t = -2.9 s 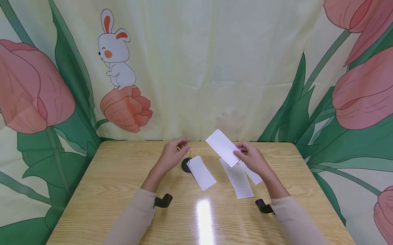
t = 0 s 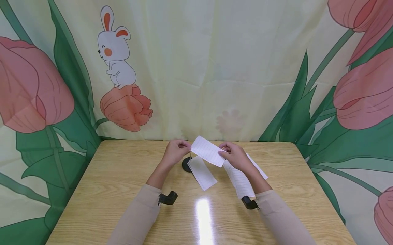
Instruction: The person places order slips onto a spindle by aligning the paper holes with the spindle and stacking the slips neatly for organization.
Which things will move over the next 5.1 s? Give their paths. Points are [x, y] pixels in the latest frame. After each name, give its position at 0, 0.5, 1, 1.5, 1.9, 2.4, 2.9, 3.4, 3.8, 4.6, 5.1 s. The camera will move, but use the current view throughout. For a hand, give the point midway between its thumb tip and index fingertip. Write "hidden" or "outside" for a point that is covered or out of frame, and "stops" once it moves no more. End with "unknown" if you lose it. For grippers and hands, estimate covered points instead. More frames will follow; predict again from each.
white paper order slip: [209, 151] [208, 153] [207, 155] [206, 161] [205, 167] [204, 171] [203, 173] stops
left hand: [192, 148] [192, 150] [192, 153] [192, 155] [192, 158] [192, 160] [192, 161] [192, 163] [191, 161] [192, 163] [192, 165]
right hand: [221, 152] [220, 153] [220, 155] [217, 163] [215, 171] [213, 176] [212, 175] [212, 175] [221, 171] [253, 166] [263, 171]

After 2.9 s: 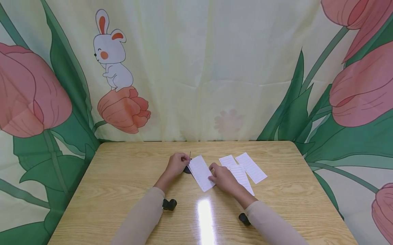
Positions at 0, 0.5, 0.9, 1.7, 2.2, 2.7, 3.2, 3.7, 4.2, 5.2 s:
white paper order slip: [251, 168] [251, 168] [251, 168] [251, 168] [251, 168] [251, 168] [250, 168] [250, 168] [253, 168] [258, 160]
right hand: [211, 175] [211, 175] [219, 170] [251, 165] [262, 170] [261, 174] [263, 173] [263, 173] [265, 172] [270, 164]

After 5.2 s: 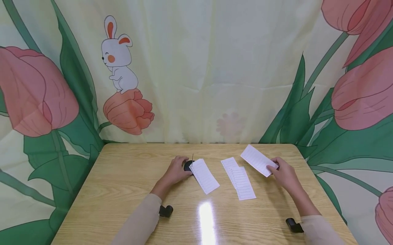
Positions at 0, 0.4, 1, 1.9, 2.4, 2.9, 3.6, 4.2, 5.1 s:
white paper order slip: [259, 161] [256, 150] [246, 144] [219, 149] [212, 152] [211, 154] [211, 156] [211, 157] [209, 159]
left hand: [192, 166] [190, 161] [187, 153] [195, 146] [195, 147] [195, 150] stops
right hand: [272, 166] [269, 156] [261, 148] [232, 153] [226, 155] [223, 158] [223, 160] [222, 161] [221, 163]

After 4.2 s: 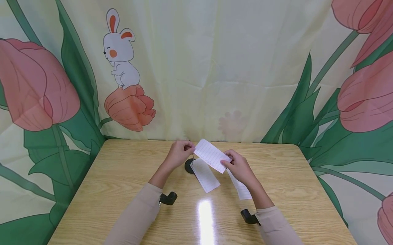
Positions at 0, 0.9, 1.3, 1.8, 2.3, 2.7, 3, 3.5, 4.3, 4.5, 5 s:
white paper order slip: [212, 156] [211, 158] [211, 161] [208, 167] [206, 171] [205, 174] stops
left hand: [197, 150] [196, 150] [196, 153] [196, 156] [195, 160] [195, 162] [195, 162] [195, 162] [192, 160] [193, 161] [194, 164]
right hand: [224, 160] [222, 162] [222, 166] [219, 171] [217, 174] [216, 176] [215, 176] [218, 175] [244, 180] [249, 182] [252, 188]

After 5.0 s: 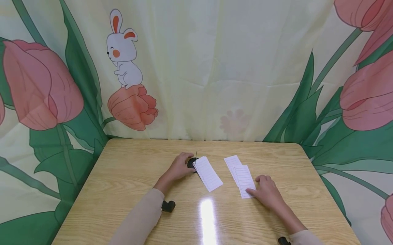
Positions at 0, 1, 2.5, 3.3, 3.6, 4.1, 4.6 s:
white paper order slip: [246, 181] [247, 182] [251, 179] [247, 179] [247, 176] [251, 170] [252, 172]
right hand: [255, 187] [257, 186] [262, 183] [259, 184] [260, 184] [260, 180] [261, 177]

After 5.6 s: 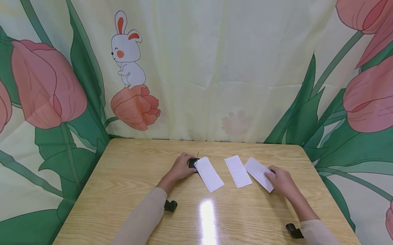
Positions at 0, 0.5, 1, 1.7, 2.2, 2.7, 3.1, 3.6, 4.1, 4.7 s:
white paper order slip: [260, 174] [263, 166] [255, 155] [237, 150] [223, 150] [217, 152] [216, 152] stops
left hand: [198, 164] [198, 164] [197, 162] [195, 149] [200, 147] [201, 148] stops
right hand: [269, 174] [273, 166] [265, 155] [246, 149] [232, 151] [225, 152] stops

